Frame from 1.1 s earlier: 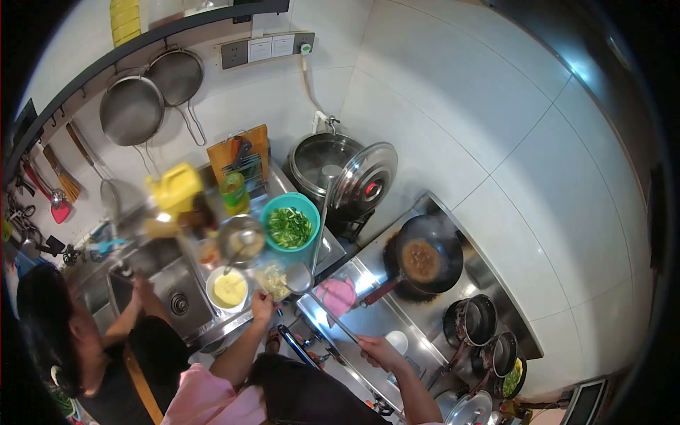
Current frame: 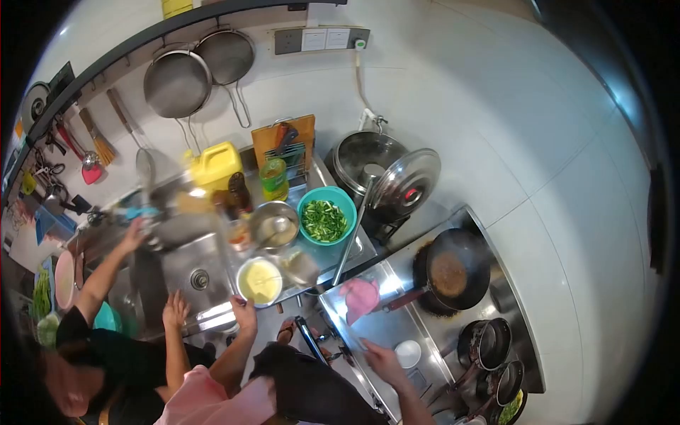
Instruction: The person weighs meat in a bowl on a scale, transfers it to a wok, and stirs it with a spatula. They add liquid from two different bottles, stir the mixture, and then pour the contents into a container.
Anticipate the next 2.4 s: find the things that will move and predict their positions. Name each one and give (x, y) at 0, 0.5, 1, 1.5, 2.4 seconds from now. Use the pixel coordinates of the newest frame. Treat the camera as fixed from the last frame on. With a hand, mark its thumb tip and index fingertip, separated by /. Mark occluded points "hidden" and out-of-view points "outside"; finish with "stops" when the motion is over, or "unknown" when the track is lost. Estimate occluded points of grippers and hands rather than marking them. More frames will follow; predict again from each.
long-handled metal ladle: (324, 303) (285, 306) (336, 314) (467, 303) (479, 377)
left hand: (250, 299)/(242, 299) (256, 300)/(247, 300) (238, 290)/(233, 291) (283, 311)/(282, 312) (344, 350)/(343, 346)
right hand: (366, 353)/(364, 341) (321, 347)/(318, 329) (369, 361)/(360, 354) (451, 352)/(461, 343) (452, 406)/(455, 397)

